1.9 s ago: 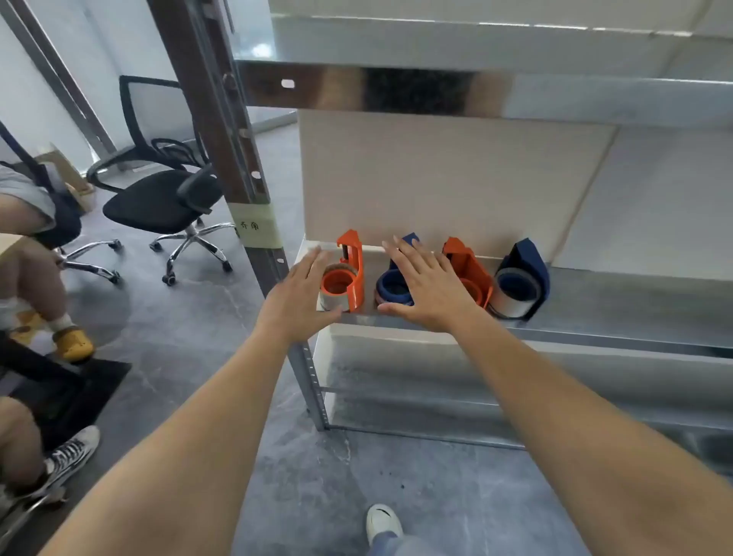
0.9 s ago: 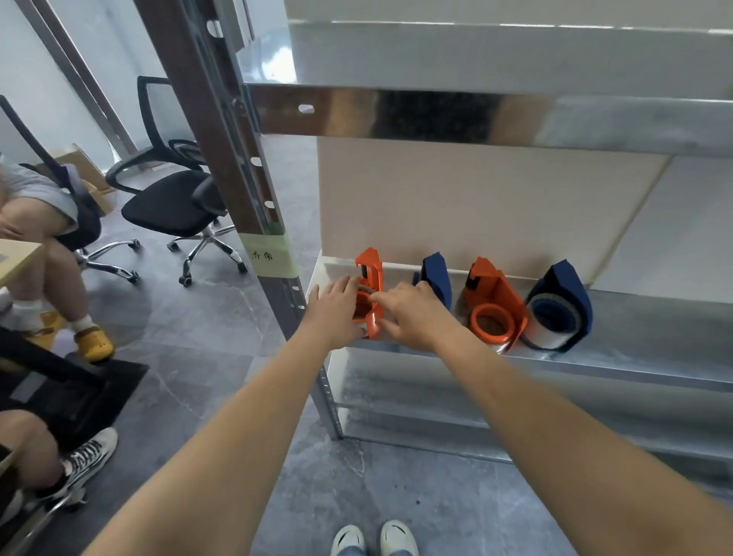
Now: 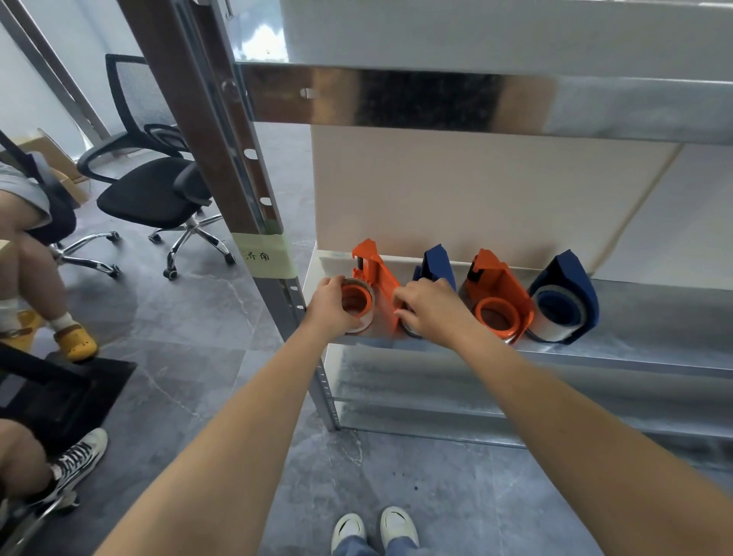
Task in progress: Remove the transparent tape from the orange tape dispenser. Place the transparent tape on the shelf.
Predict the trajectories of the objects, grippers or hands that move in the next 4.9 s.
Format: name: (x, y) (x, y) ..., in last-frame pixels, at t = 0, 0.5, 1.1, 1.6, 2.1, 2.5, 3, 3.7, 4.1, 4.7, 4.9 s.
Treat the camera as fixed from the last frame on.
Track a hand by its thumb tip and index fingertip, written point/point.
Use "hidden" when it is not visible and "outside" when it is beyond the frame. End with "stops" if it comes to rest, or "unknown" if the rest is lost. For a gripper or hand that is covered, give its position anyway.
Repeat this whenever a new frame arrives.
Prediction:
thin transparent tape roll: (356, 306) (356, 306) (357, 301) (364, 268) (376, 240) (386, 231) (406, 226) (531, 267) outside outside outside
left hand: (365, 319)/(346, 281) (365, 319)/(343, 275) (380, 307)/(347, 275) (388, 291)/(351, 244) (408, 256)/(363, 215) (380, 234)/(373, 231) (395, 222)/(385, 219) (518, 256)/(513, 253) outside/(731, 342) outside outside
right hand: (394, 307)/(397, 303) (406, 314)/(392, 292) (406, 316)/(391, 284) (384, 302)/(389, 279) (385, 229)/(391, 232) (400, 218)/(399, 223) (423, 216)/(419, 218) (557, 263)/(547, 260) outside outside outside

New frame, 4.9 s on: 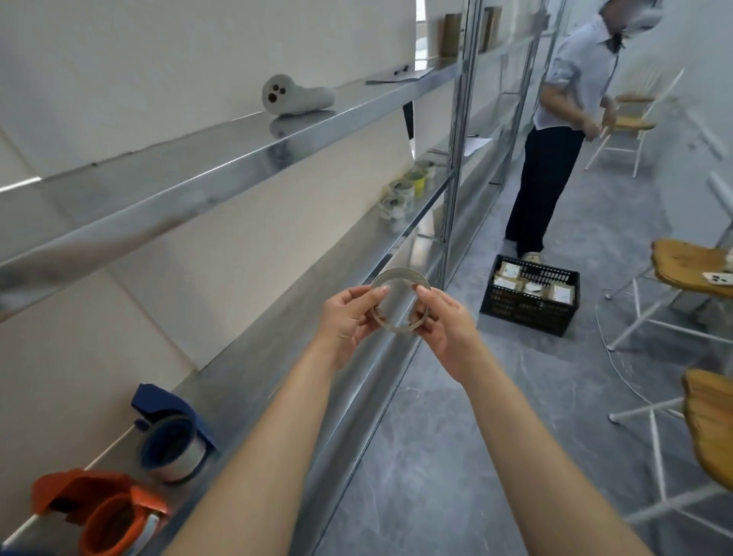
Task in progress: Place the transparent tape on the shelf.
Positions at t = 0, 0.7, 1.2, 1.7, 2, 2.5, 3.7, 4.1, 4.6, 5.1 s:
thin transparent tape roll: (400, 299) (487, 233) (504, 182) (474, 166) (465, 157) (462, 130) (431, 142) (432, 147) (430, 164) (430, 165)
transparent tape roll with green labels: (425, 171) (425, 171) (425, 171) (425, 171) (425, 171) (425, 171) (422, 173) (430, 144) (435, 131) (433, 131)
left hand: (388, 291)/(380, 288) (478, 221)/(471, 222) (497, 171)/(492, 174) (468, 157)/(468, 158) (459, 148)/(459, 149) (456, 127)/(454, 129) (423, 143)/(424, 144) (427, 147)/(425, 151) (426, 161)/(421, 167) (432, 127)/(427, 135)
right hand: (415, 292)/(410, 296) (506, 227)/(502, 227) (517, 173)/(516, 176) (485, 157)/(481, 160) (476, 148)/(471, 151) (470, 122)/(467, 125) (436, 172)/(431, 168) (439, 145)/(439, 143) (447, 132)/(447, 128) (445, 132)/(445, 128)

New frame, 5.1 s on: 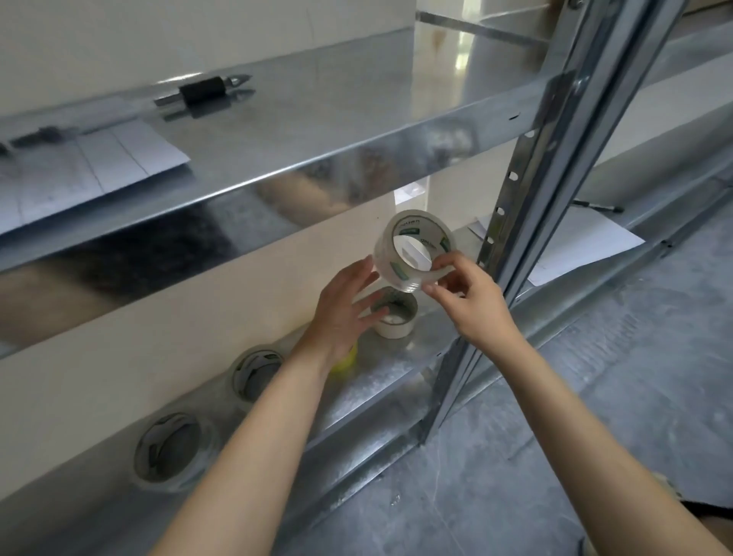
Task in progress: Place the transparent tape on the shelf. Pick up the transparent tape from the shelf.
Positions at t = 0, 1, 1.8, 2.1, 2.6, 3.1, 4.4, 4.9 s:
transparent tape roll with green labels: (413, 251) (243, 321) outside hidden hidden hidden hidden hidden
left hand: (377, 264)/(376, 266) (177, 369)/(177, 351) outside unknown
right hand: (422, 284)/(429, 271) (256, 353)/(276, 305) outside unknown

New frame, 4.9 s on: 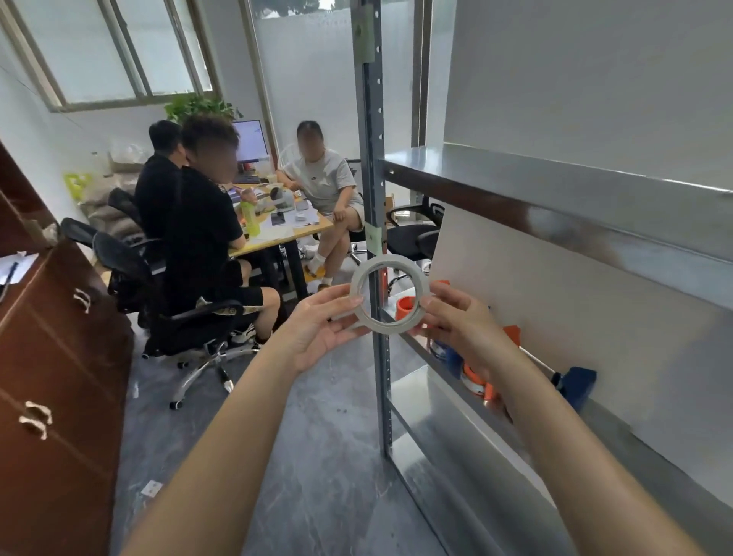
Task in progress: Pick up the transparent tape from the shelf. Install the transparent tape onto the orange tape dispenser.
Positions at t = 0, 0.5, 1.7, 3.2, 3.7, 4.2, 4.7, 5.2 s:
orange tape dispenser: (412, 305) (412, 305) (412, 305) (423, 301) (434, 309) (424, 268) (395, 246) (387, 232)
transparent tape roll with green labels: (389, 293) (379, 244) (407, 275) (406, 297) (412, 302) (400, 267) (378, 256) (373, 245)
left hand: (364, 302)/(368, 291) (356, 244)/(367, 240) (389, 267)/(394, 273) (393, 309)/(403, 296) (393, 299)/(402, 296) (389, 258)/(398, 266) (358, 250)/(388, 240) (362, 254)/(381, 223)
right hand: (417, 297)/(414, 287) (396, 251)/(403, 243) (426, 289)/(426, 284) (418, 292)/(421, 290) (419, 307)/(439, 306) (400, 270)/(410, 267) (387, 260)/(391, 243) (392, 220)/(383, 238)

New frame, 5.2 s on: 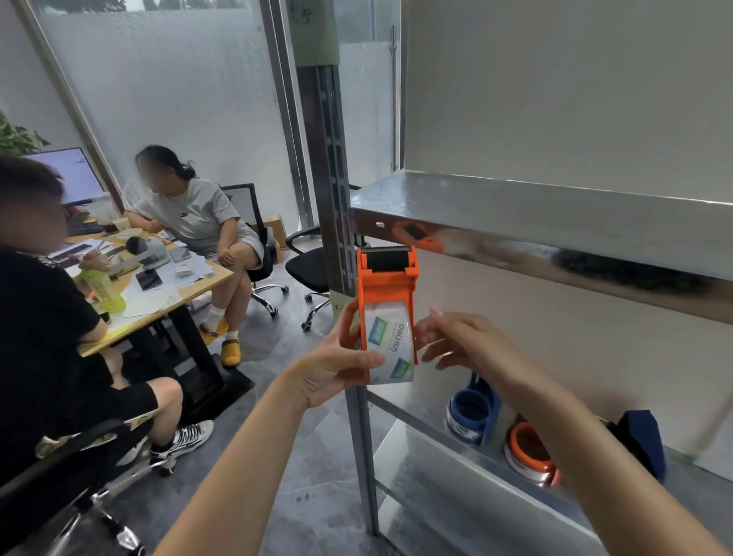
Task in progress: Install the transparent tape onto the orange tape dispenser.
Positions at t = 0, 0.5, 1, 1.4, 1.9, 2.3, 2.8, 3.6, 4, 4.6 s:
orange tape dispenser: (387, 310) (385, 304) (379, 300) (382, 294) (385, 296) (378, 310) (356, 306) (355, 307) (366, 312) (369, 308)
transparent tape roll with green labels: (388, 343) (388, 340) (385, 334) (388, 330) (391, 337) (383, 345) (363, 345) (368, 347) (375, 357) (371, 347)
left hand: (384, 367)/(381, 302) (384, 364)/(379, 296) (380, 359)/(373, 289) (385, 356)/(378, 285) (370, 325)/(385, 288) (381, 326)/(392, 319) (376, 314)/(378, 322) (372, 310)/(388, 313) (384, 316)/(393, 312) (376, 305)/(397, 311)
right hand: (427, 308)/(412, 334) (398, 335)/(412, 292) (394, 319)/(401, 309) (394, 316)/(396, 315) (399, 296)/(398, 298) (395, 296)/(396, 299) (368, 302)/(367, 307) (363, 221)/(368, 225) (381, 205)/(387, 209) (363, 171)/(369, 175)

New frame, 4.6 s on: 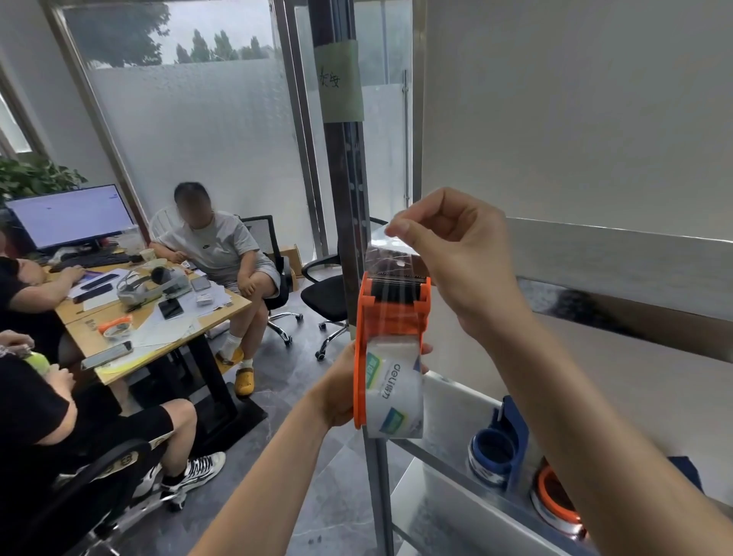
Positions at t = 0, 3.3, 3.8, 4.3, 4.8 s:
orange tape dispenser: (392, 347) (373, 290) (390, 294) (373, 336) (399, 366)
transparent tape roll with green labels: (393, 386) (368, 338) (386, 329) (364, 367) (390, 391)
left hand: (399, 345)/(418, 349) (366, 312)/(376, 326) (363, 324)/(361, 290) (344, 352)/(347, 332) (371, 370)/(372, 377)
right hand: (389, 222)/(396, 227) (376, 295)/(382, 256) (394, 288)/(396, 250) (381, 338)/(381, 287) (412, 349)/(410, 328)

